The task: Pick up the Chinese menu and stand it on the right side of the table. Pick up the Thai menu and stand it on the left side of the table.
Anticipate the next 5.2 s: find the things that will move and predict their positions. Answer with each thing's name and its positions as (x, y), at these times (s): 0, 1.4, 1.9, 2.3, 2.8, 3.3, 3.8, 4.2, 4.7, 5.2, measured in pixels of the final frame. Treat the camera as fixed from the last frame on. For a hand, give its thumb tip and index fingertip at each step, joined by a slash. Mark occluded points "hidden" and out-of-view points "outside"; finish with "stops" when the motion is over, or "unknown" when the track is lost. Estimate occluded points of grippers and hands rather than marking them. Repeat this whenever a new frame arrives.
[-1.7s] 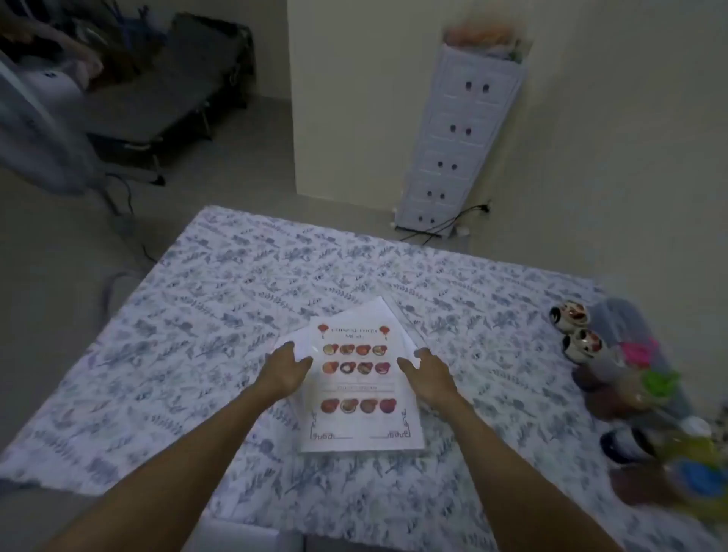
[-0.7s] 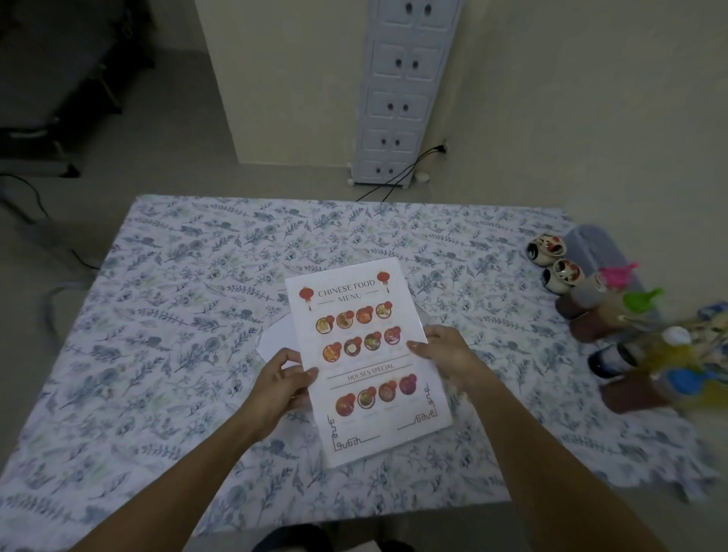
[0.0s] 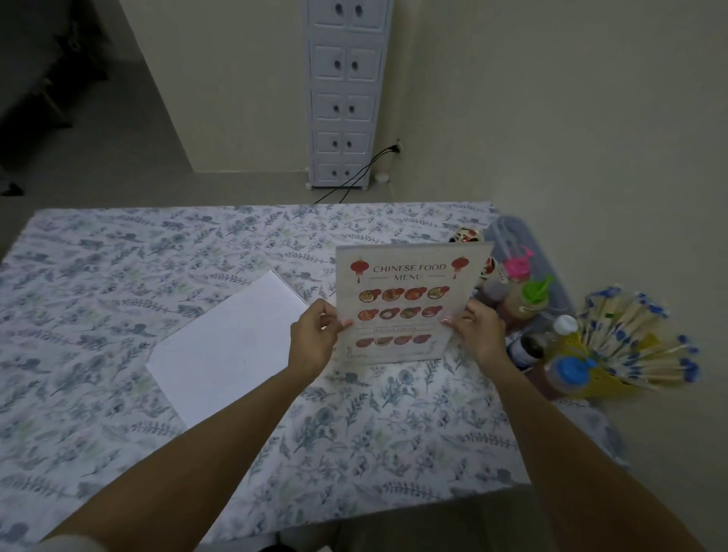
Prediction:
Thai food menu stand: (233, 351) (233, 351) (233, 351) (233, 351) (307, 362) (280, 365) (280, 324) (241, 299) (211, 315) (193, 319)
left hand: (349, 318)/(337, 325) (337, 356)/(324, 318) (229, 365)/(240, 315) (183, 351)/(183, 311) (188, 346)/(185, 315) (147, 328)/(170, 329) (136, 312)/(150, 300) (105, 313)/(110, 314) (95, 336)/(100, 336) (91, 338)/(103, 339)
right hand: (444, 321)/(447, 306) (425, 355)/(454, 330) (305, 381)/(344, 355) (216, 385)/(260, 363) (204, 380)/(256, 360) (250, 405)/(256, 352) (256, 323)/(248, 313) (237, 298)/(232, 292) (228, 313)/(217, 309) (226, 316)/(237, 327)

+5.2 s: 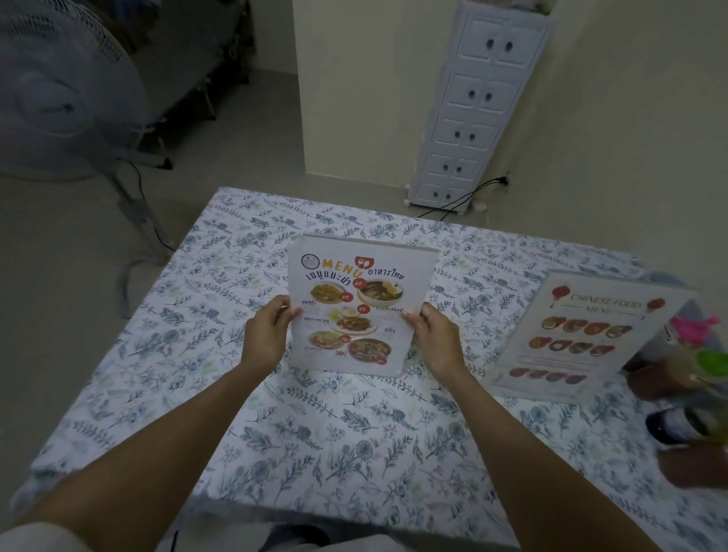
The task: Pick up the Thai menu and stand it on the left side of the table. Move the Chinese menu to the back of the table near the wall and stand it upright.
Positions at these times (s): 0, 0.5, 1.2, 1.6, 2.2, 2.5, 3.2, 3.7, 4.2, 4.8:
Chinese food menu stand: (574, 340) (574, 340) (574, 340) (573, 339) (568, 314) (603, 236) (612, 216) (608, 223) (609, 224) (597, 234)
left hand: (296, 305)/(300, 308) (320, 348)/(293, 312) (508, 383)/(488, 338) (545, 350)/(515, 322) (529, 309)/(526, 309) (565, 236)/(563, 231) (587, 214)/(587, 211) (586, 221)/(579, 219) (579, 242)/(556, 217) (619, 246)/(583, 213)
right hand: (405, 313)/(408, 325) (408, 359)/(433, 326) (603, 405)/(631, 382) (626, 360)/(621, 349) (616, 327)/(617, 322) (651, 250)/(646, 250) (649, 227)/(645, 224) (646, 234)/(643, 232) (641, 241)/(662, 240) (674, 252)/(706, 235)

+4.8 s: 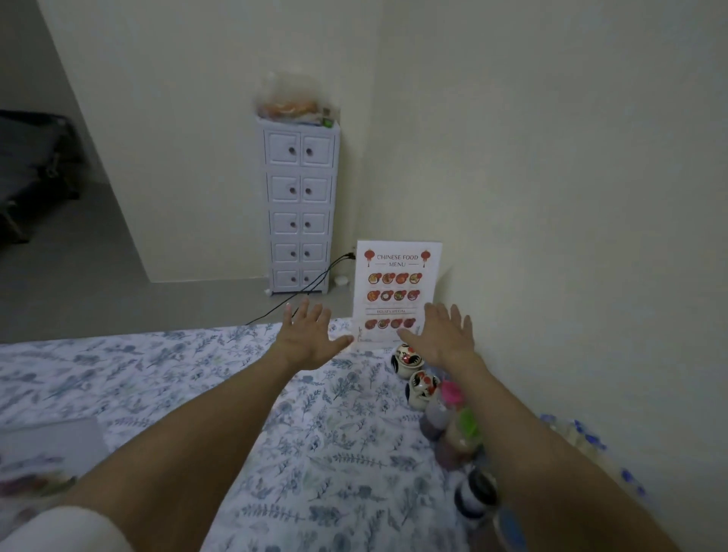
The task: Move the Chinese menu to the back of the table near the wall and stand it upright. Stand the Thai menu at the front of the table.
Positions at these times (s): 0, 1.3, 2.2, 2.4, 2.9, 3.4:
Thai food menu stand: (40, 472) (40, 472) outside outside outside outside
left hand: (347, 337)/(323, 306) outside outside outside outside outside
right hand: (397, 329)/(427, 304) (60, 546)/(128, 479) outside outside outside outside

